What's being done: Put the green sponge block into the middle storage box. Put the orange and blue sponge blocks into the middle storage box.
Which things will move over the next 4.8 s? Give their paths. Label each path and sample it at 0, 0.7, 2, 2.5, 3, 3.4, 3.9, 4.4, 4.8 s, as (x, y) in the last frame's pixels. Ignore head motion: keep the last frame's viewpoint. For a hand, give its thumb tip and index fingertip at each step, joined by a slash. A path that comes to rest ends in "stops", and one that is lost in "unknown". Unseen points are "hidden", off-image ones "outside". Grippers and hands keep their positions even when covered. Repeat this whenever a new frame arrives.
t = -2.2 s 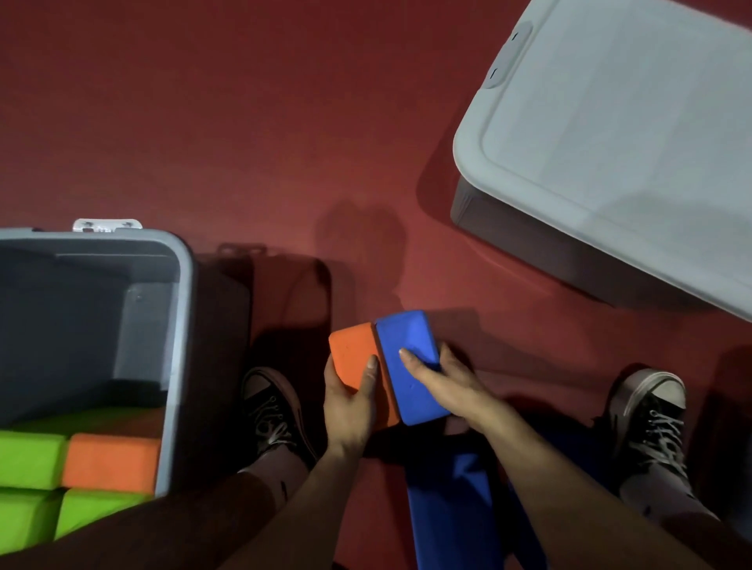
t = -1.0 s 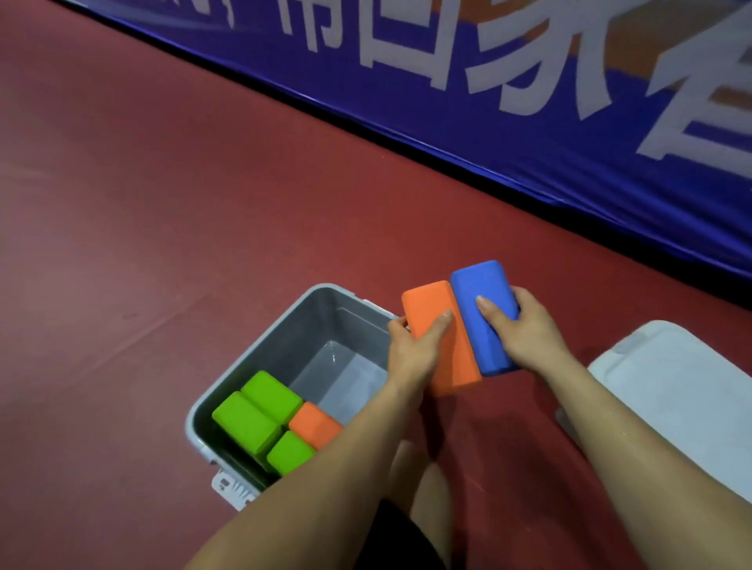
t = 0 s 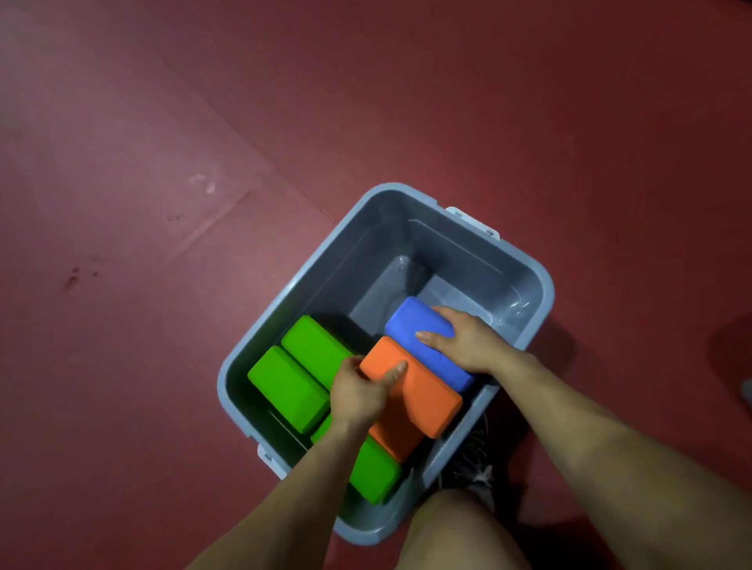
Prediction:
left hand: (414, 361)/(376, 361) (409, 356)/(371, 323) outside outside outside outside outside outside outside
right hand: (418, 334)/(427, 312) (416, 338)/(445, 308) outside outside outside outside outside outside outside

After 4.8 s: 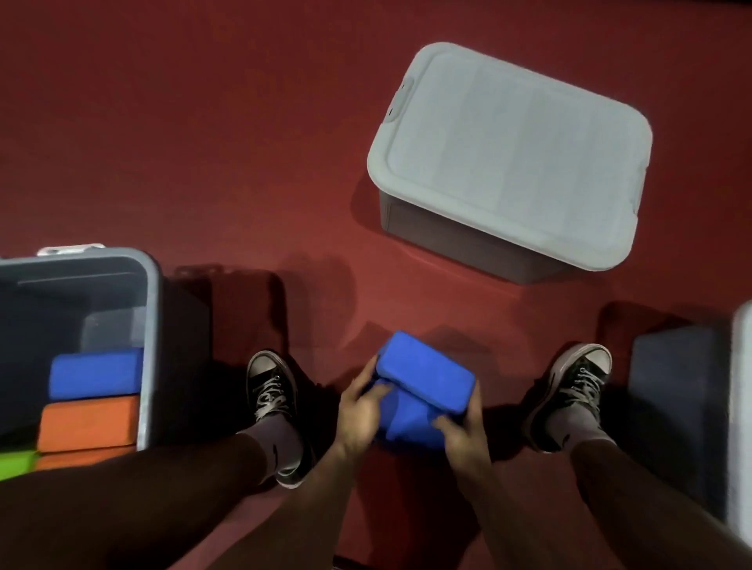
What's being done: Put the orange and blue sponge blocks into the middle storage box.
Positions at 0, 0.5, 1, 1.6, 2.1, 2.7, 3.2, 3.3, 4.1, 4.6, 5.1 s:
blue sponge block: (427, 371) (396, 405) (393, 421) (404, 374) (125, 450) outside outside outside outside outside outside
blue sponge block: (411, 417) (377, 460) (361, 453) (332, 403) outside outside outside outside outside outside outside
left hand: (389, 389)/(381, 362) (386, 394)/(366, 386) (332, 419)/(342, 426) (323, 347)/(328, 342) outside outside outside outside outside outside outside
right hand: (433, 423)/(463, 379) (409, 414)/(425, 395) (393, 420)/(398, 386) (396, 365)/(401, 349) (58, 379)/(145, 305) outside outside outside outside outside/(3, 345) outside/(21, 304)

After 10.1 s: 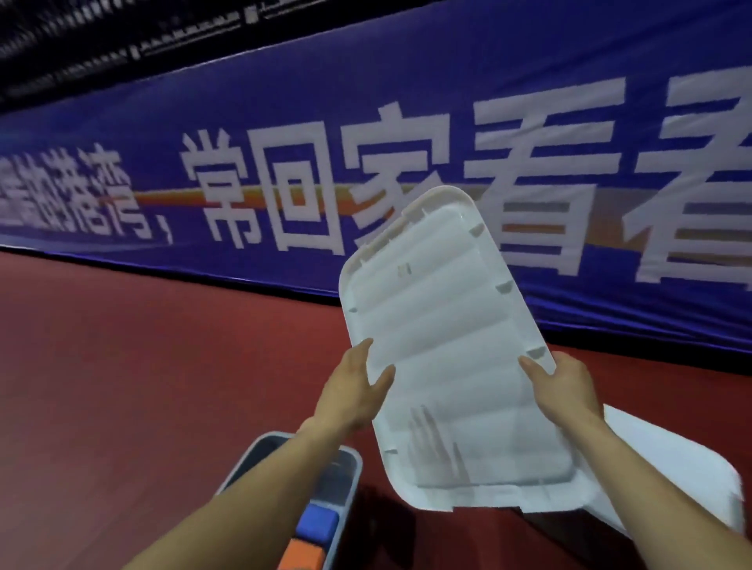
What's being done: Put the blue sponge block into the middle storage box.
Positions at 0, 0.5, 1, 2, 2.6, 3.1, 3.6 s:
white storage box lid: (458, 358) (313, 353) (248, 424) (276, 553) (285, 555) (292, 552) (295, 547)
left hand: (393, 364)/(369, 335) (144, 352)/(193, 369) (136, 475)/(147, 473) outside outside outside outside
right hand: (523, 357)/(533, 363) (376, 382)/(363, 369) (323, 410)/(300, 403) (325, 447)/(329, 444) (329, 449)/(331, 446) (310, 450)/(326, 445) (294, 453)/(316, 435)

